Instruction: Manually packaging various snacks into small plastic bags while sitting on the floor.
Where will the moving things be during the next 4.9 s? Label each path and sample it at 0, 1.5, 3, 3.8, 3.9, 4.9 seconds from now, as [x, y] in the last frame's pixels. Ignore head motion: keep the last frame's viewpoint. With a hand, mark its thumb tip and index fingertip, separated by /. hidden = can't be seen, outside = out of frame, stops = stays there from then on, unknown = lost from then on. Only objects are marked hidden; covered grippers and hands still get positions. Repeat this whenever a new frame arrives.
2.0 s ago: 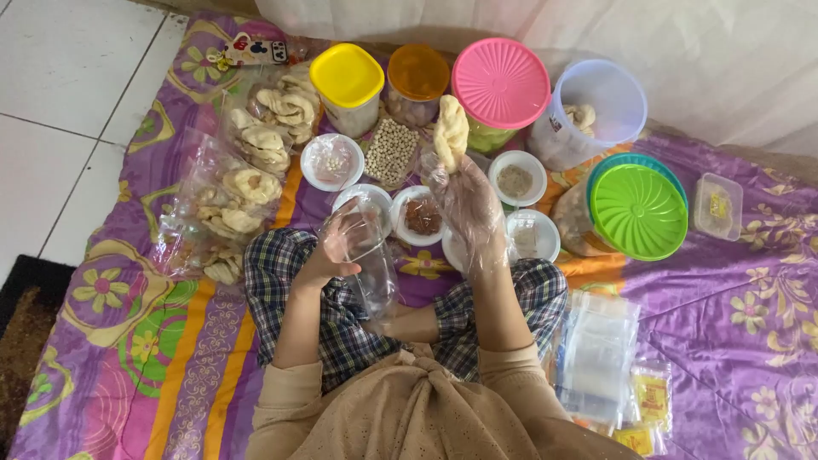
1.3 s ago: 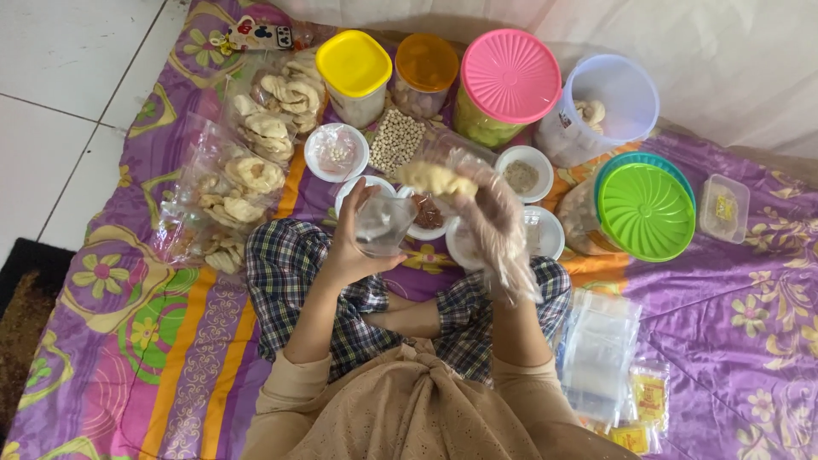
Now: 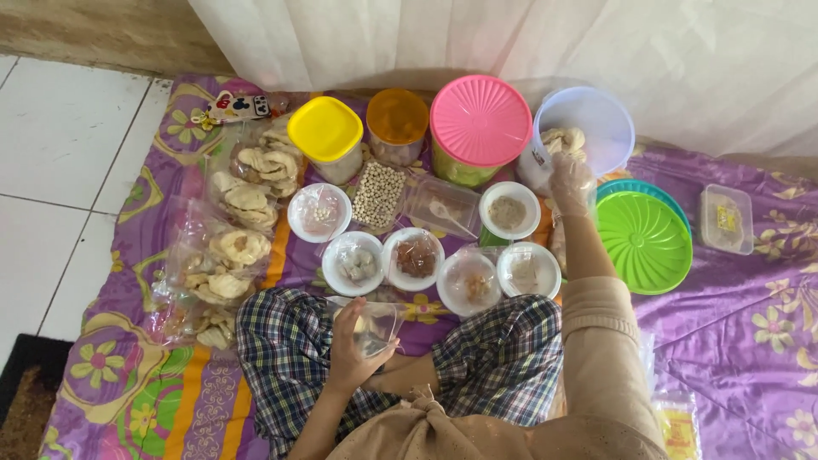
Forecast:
long pale cracker: [359, 326] [344, 304] [345, 311] hidden hidden hidden
left hand: [397, 341]/[357, 308] [404, 331]/[372, 289] [407, 339]/[375, 296] [400, 345]/[365, 300] [400, 346]/[363, 300] [404, 351]/[353, 309]
right hand: [565, 170]/[560, 167] [550, 130]/[567, 129] [552, 151]/[566, 133] [576, 113]/[570, 99] [570, 130]/[560, 97] [485, 269]/[502, 263]

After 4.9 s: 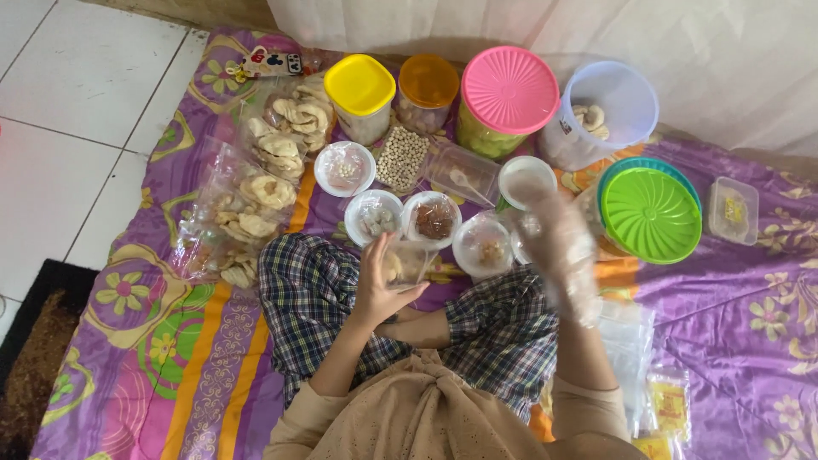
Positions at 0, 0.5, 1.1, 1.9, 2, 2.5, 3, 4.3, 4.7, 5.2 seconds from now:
clear plastic bag: [401, 263] [374, 276] [380, 278] [381, 258] [381, 247] [387, 234] [366, 251] [372, 260] [379, 258] [329, 239]
green ribbed lid: [651, 215] [650, 212] [621, 109] [622, 101] stops
left hand: [425, 282]/[384, 234] [401, 296]/[351, 248] [404, 298]/[353, 248] [405, 276]/[355, 229] [408, 263]/[361, 218] [408, 262]/[342, 202] [300, 220]/[332, 209] [323, 224]/[318, 210] [320, 218]/[330, 216] [266, 213]/[290, 204]
right hand: [510, 209]/[525, 206] [614, 236]/[620, 233] [595, 152]/[593, 127] [496, 176]/[498, 151] [453, 220]/[458, 194] [423, 255]/[421, 250] [417, 293]/[410, 296] [343, 261]/[325, 253] [345, 252]/[328, 234] [464, 163]/[456, 153]

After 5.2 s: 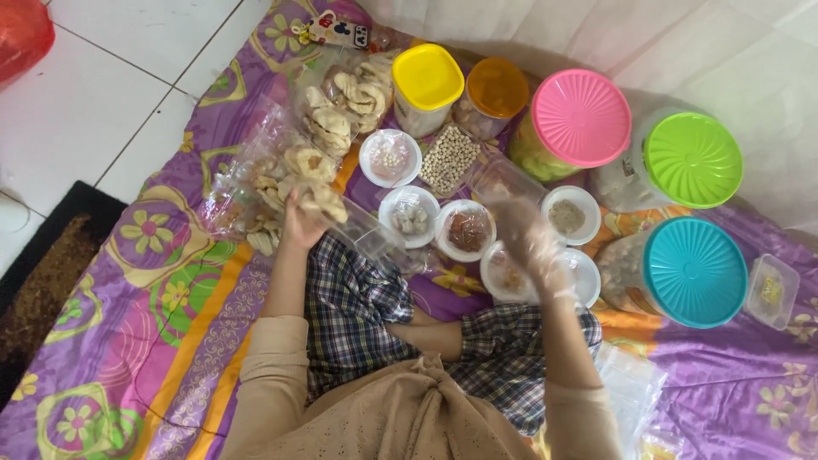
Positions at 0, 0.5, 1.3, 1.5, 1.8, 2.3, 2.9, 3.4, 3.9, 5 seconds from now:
clear plastic bag: [355, 227] [347, 234] [342, 238] [340, 236] [337, 235] [335, 239] [330, 239] [332, 241] [336, 236] [338, 234]
pink ribbed lid: [582, 118] [587, 117] [587, 118] [586, 117] [586, 120] [647, 89] [694, 170] stops
left hand: [300, 188]/[324, 183] [293, 197]/[323, 185] [283, 202]/[318, 187] [282, 203]/[319, 188] [278, 204]/[317, 187] [278, 205]/[314, 190] [270, 207]/[310, 189] [271, 199]/[310, 186] [273, 197]/[322, 181] [294, 206]/[319, 181]
right hand: [516, 190]/[511, 178] [568, 167]/[567, 154] [560, 157]/[567, 153] [555, 154]/[567, 153] [558, 160]/[566, 146] [629, 131]/[639, 122] [634, 186]/[667, 160] [553, 129]/[546, 124] [546, 116]/[555, 124] [566, 150]/[576, 141]

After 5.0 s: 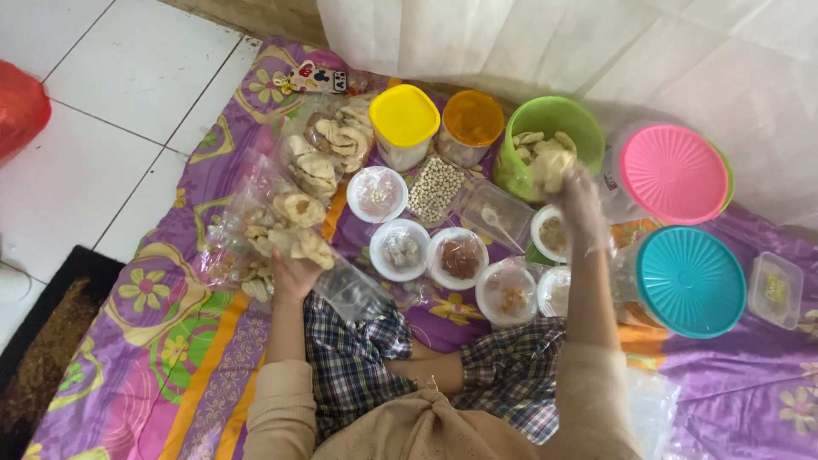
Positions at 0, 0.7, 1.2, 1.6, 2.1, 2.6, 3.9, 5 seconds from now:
clear plastic bag: [330, 271] [332, 271] [337, 277] [327, 288] [330, 294] [322, 276] [327, 280] [310, 271]
flat pale crackers: [552, 167] [389, 312] [349, 313] [324, 312] [280, 294] [280, 266] hidden hidden
left hand: [284, 248]/[308, 221] [262, 244]/[298, 225] [269, 248]/[300, 228] [270, 253]/[298, 232] [275, 252]/[298, 235] [271, 254]/[293, 235] [282, 254]/[303, 240] [277, 253]/[298, 235]
right hand: [538, 172]/[548, 162] [388, 327]/[386, 307] [344, 366]/[346, 321] [322, 322]/[319, 300] [275, 310]/[274, 273] [292, 276]/[289, 245] [299, 317]/[284, 308] [613, 218]/[652, 188]

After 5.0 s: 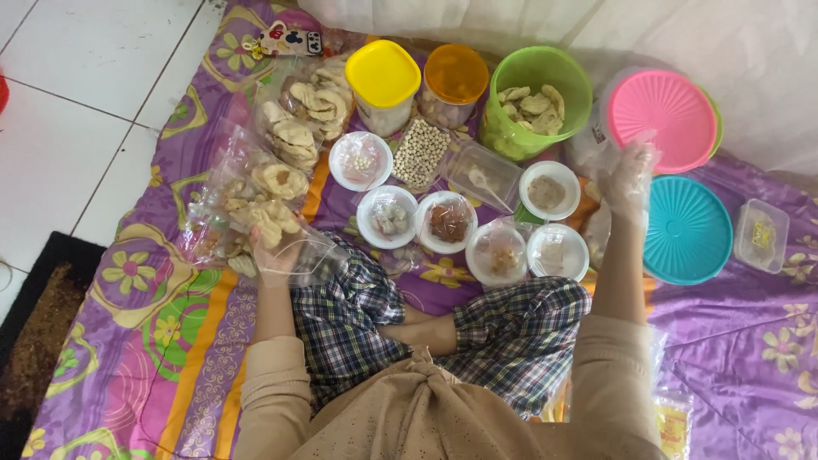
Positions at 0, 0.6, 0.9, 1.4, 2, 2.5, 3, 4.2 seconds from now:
pink ribbed lid: [661, 121] [661, 118] [655, 112] [534, 95] [544, 91] stops
round orange lid: [456, 73] [456, 73] [456, 73] [456, 73] [456, 73] [458, 72] [459, 71] [535, 92]
right hand: [596, 170]/[634, 136] [630, 166]/[647, 123] [630, 140]/[633, 119] [525, 147]/[514, 142] [511, 117]/[516, 102] [457, 102]/[449, 90] [458, 92]/[454, 95] [506, 115]/[525, 90]

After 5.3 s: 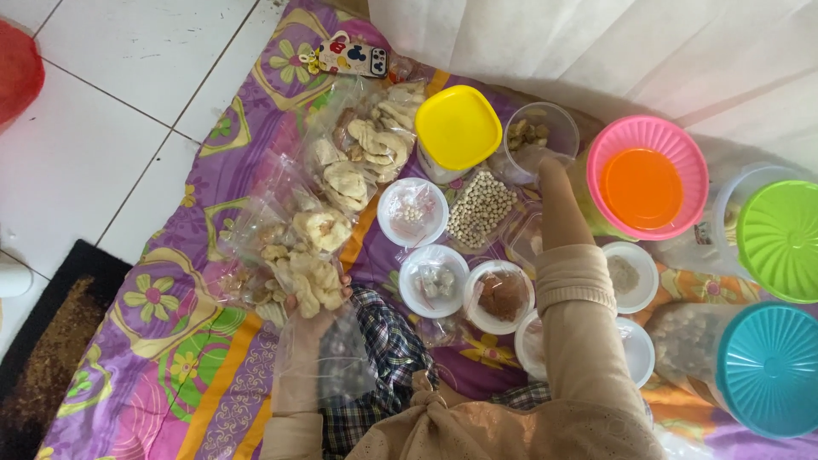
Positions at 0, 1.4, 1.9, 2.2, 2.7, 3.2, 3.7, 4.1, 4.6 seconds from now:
clear plastic bag: [320, 327] [339, 311] [350, 317] [349, 326] [377, 390] [352, 372] [362, 344] [366, 382] [366, 372]
handful of small brown snacks: hidden [553, 213] [455, 453] [385, 459] [347, 431] hidden hidden hidden hidden
left hand: [291, 297]/[332, 262] [309, 284]/[335, 269] [290, 289]/[334, 272] [283, 293]/[333, 280] [291, 292]/[333, 274] [305, 295]/[337, 272] [307, 294]/[336, 269] [298, 303]/[330, 274] [297, 300]/[329, 273]
right hand: [529, 161]/[531, 164] [554, 214]/[551, 203] outside/[437, 413] outside/[365, 447] [342, 442]/[343, 440] [304, 442]/[291, 423] [330, 355]/[327, 344] [329, 412]/[302, 387] [326, 396]/[306, 374]

